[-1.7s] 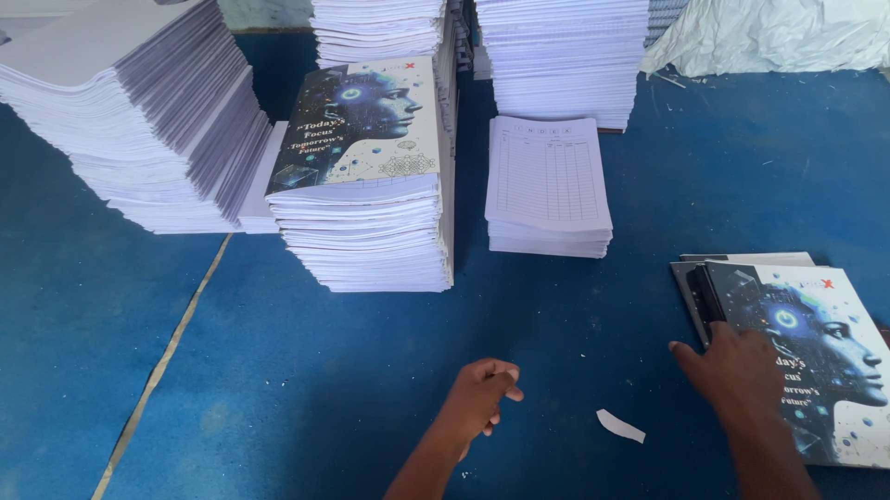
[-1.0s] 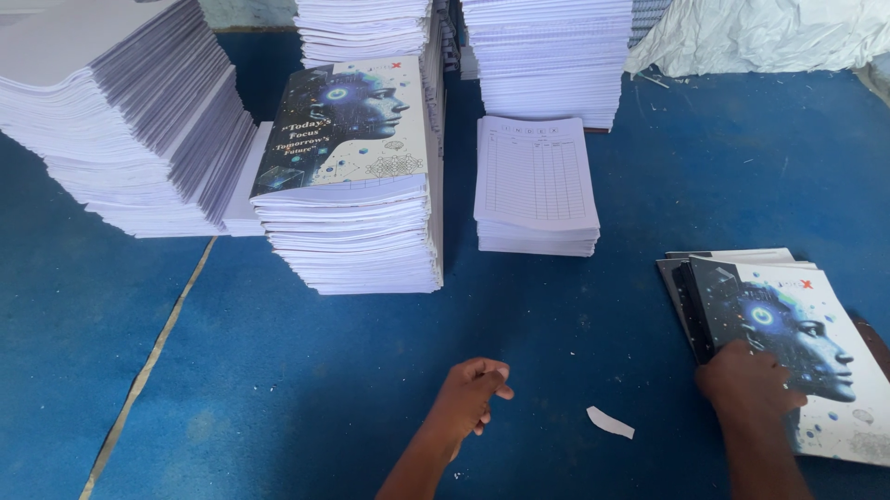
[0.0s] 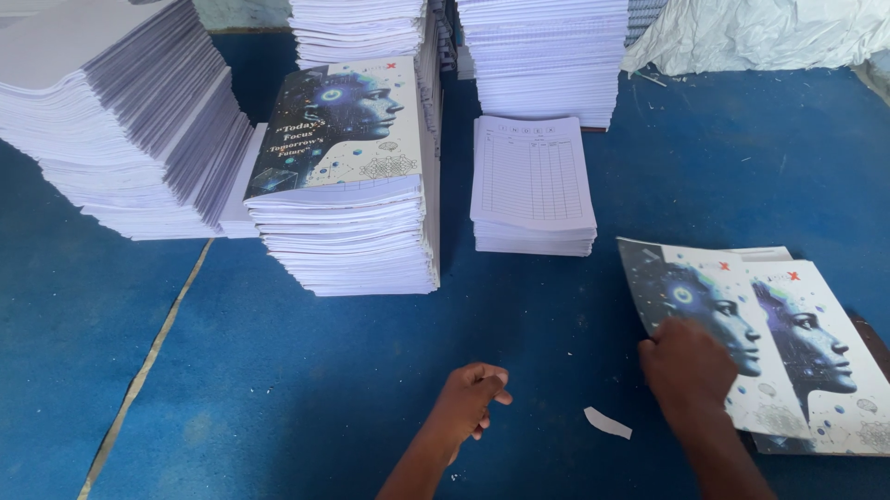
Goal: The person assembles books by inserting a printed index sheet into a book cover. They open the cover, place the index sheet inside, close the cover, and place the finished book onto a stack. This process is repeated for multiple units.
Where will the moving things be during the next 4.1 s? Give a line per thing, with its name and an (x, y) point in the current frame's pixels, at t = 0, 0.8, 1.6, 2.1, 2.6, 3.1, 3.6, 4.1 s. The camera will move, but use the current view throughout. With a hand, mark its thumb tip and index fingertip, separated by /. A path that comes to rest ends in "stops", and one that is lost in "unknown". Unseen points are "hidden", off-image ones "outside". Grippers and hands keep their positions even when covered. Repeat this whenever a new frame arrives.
book cover with face print: (706, 336) (617, 346) (581, 365) (574, 368) (564, 366) (572, 365) (576, 365) (589, 365)
left hand: (498, 378)/(504, 380) (508, 384)/(513, 387) (508, 384)/(525, 394) (516, 407)/(519, 393) (512, 404)/(513, 390) (510, 404)/(511, 389) (514, 415)/(493, 373) (518, 400)/(503, 380)
right hand: (645, 345)/(662, 350) (568, 369)/(581, 366) (515, 401)/(526, 395) (531, 382)/(532, 389) (593, 358)/(604, 349) (619, 361)/(630, 374) (629, 361)/(641, 351) (634, 349)/(649, 341)

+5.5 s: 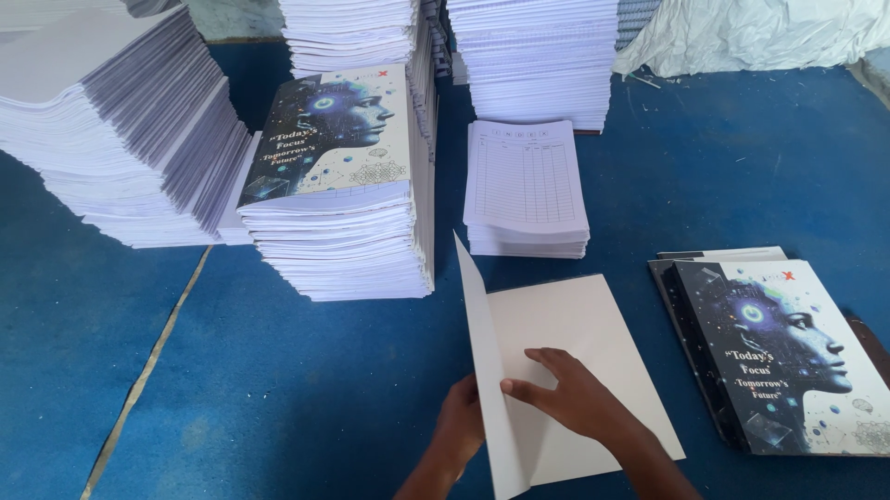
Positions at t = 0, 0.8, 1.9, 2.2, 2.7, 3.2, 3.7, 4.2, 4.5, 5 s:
book cover with face print: (542, 378) (519, 382) (504, 388) (503, 385) (496, 390) (488, 395) (490, 396) (488, 403) stops
left hand: (497, 389)/(499, 384) (419, 338)/(433, 355) (389, 378)/(360, 357) (387, 381)/(376, 355) (378, 400)/(374, 375) (366, 407)/(363, 380) (427, 358)/(419, 347) (454, 263)/(457, 268) (451, 235)/(449, 234) (459, 216)/(441, 219)
right hand: (505, 383)/(533, 359) (486, 414)/(532, 358) (513, 405)/(529, 352) (514, 409)/(531, 351) (510, 423)/(521, 359) (510, 436)/(513, 371) (505, 433)/(508, 368) (497, 417)/(510, 376) (497, 429)/(512, 389) (492, 445)/(511, 404)

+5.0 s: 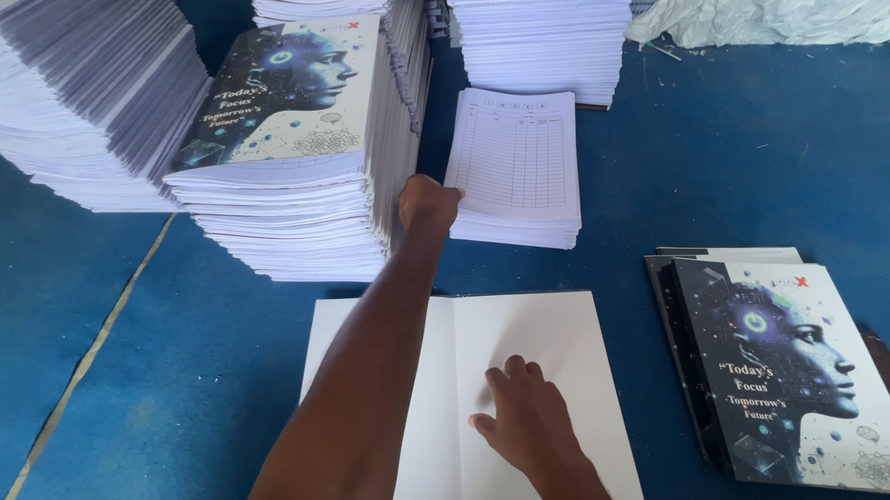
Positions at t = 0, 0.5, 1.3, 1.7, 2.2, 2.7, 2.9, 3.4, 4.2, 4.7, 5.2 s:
printed index sheet bundle: (513, 153) (520, 151) (521, 175) (530, 203) (535, 255) (533, 304) (534, 315) (548, 338) (563, 337) (565, 337) (559, 344)
left hand: (459, 192)/(440, 195) (476, 178)/(448, 173) (477, 226)/(469, 221) (482, 260)/(485, 250) (482, 321)/(482, 305) (480, 372)/(482, 356) (483, 383)/(481, 368) (495, 400)/(492, 383) (454, 373)/(447, 377) (374, 346)/(358, 344) (368, 334)/(356, 330)
right hand: (476, 426)/(498, 387) (470, 425)/(493, 388) (473, 410)/(496, 372) (489, 389)/(509, 360) (534, 356)/(548, 329) (590, 324)/(586, 314) (613, 291)/(585, 314) (575, 325)/(575, 335) (589, 331)/(593, 328) (591, 330)/(593, 329) (584, 336)/(584, 330)

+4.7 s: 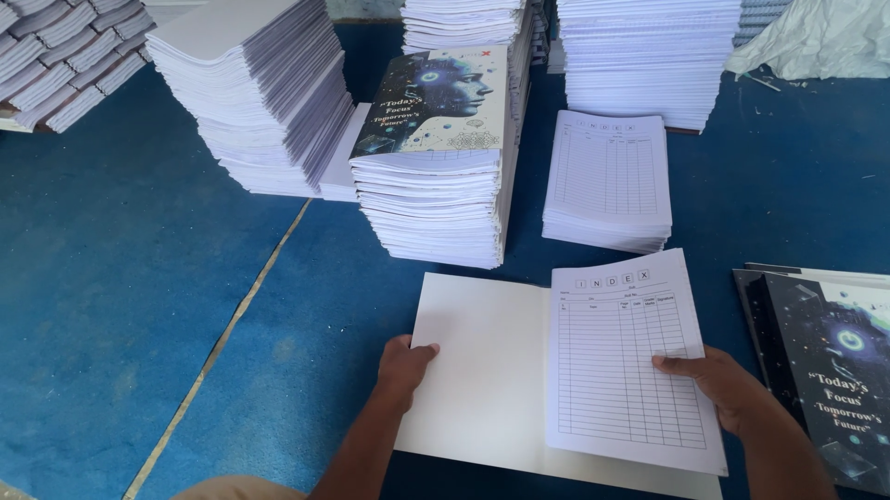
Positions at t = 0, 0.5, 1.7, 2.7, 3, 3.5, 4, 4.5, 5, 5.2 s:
book cover with face print: (545, 378) (544, 371) (544, 365) (548, 360) (551, 355) (560, 346) (582, 354) (606, 366) stops
printed index sheet bundle: (629, 358) (623, 364) (620, 369) (615, 374) (615, 374) (622, 376) (651, 383) hidden hidden hidden
left hand: (435, 345)/(420, 343) (433, 332)/(421, 328) (483, 317)/(522, 316) (500, 336)/(533, 347) (508, 340)/(534, 346) (513, 358)/(528, 354) (527, 391)/(529, 359) (539, 396)/(540, 362) stops
right hand: (656, 359)/(658, 360) (647, 364)/(647, 359) (644, 370)/(646, 367) (635, 375)/(638, 371) (629, 374)/(627, 367) (622, 374)/(623, 368) (635, 372)/(629, 372) (644, 364)/(653, 364) (698, 332)/(659, 372) (660, 340)/(662, 381)

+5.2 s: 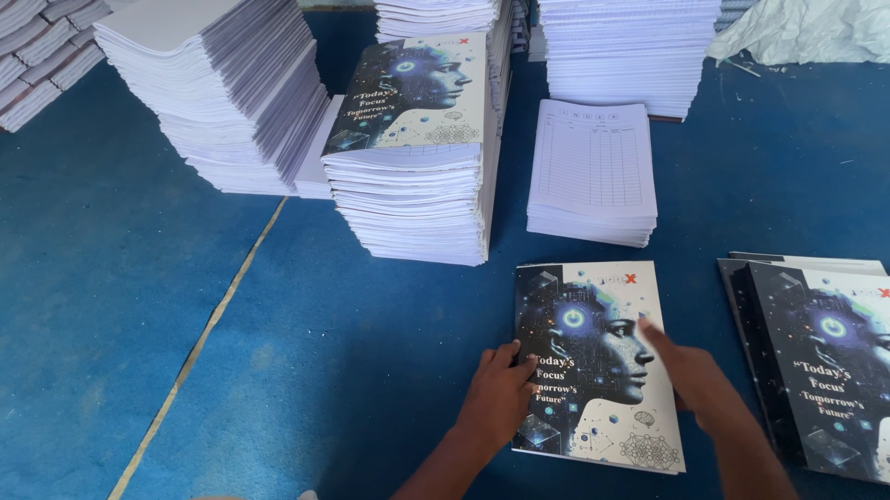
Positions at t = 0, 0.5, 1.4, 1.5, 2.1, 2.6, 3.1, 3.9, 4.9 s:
book cover with face print: (594, 362) (593, 366) (591, 368) (590, 368) (586, 368) (585, 348) (598, 325) (612, 285) (563, 121)
left hand: (532, 386)/(534, 357) (534, 390)/(534, 360) (525, 366)/(510, 337) (524, 364)/(526, 350) (535, 375)/(533, 353) (537, 359)/(540, 333) (536, 341)/(539, 318) (516, 299)/(542, 301) (557, 332)/(561, 333)
right hand: (645, 326)/(648, 366) (612, 361)/(654, 385) (610, 367)/(672, 355) (608, 370)/(664, 363) (605, 367)/(664, 352) (613, 352)/(642, 357) (658, 346)/(643, 347) (691, 374)/(689, 369) (642, 198)/(620, 197)

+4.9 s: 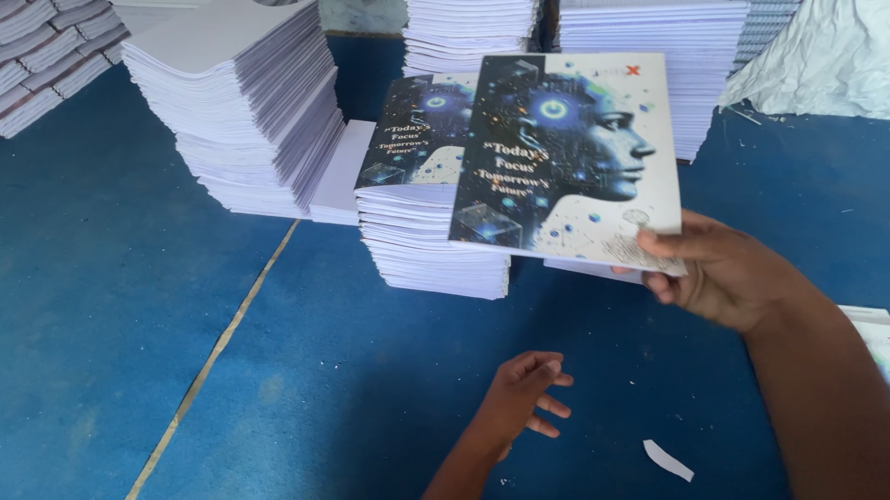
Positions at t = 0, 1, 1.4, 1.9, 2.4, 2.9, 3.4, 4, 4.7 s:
book cover with face print: (570, 156) (464, 116) (465, 134) (463, 134) (460, 138) (463, 140) (452, 123) stops
left hand: (554, 361)/(557, 362) (574, 386)/(542, 359) (576, 388)/(538, 358) (575, 390)/(539, 361) (579, 392)/(542, 364) (581, 395)/(545, 367) (571, 379)/(538, 354) (559, 373)/(528, 347) (558, 391)/(528, 360)
right hand: (644, 232)/(621, 230) (515, 164)/(507, 171) (511, 177)/(505, 181) (508, 183)/(504, 187) (505, 191)/(511, 195) (510, 196)/(539, 179) (527, 189)/(569, 167) (577, 381)/(606, 360) (561, 402)/(584, 379)

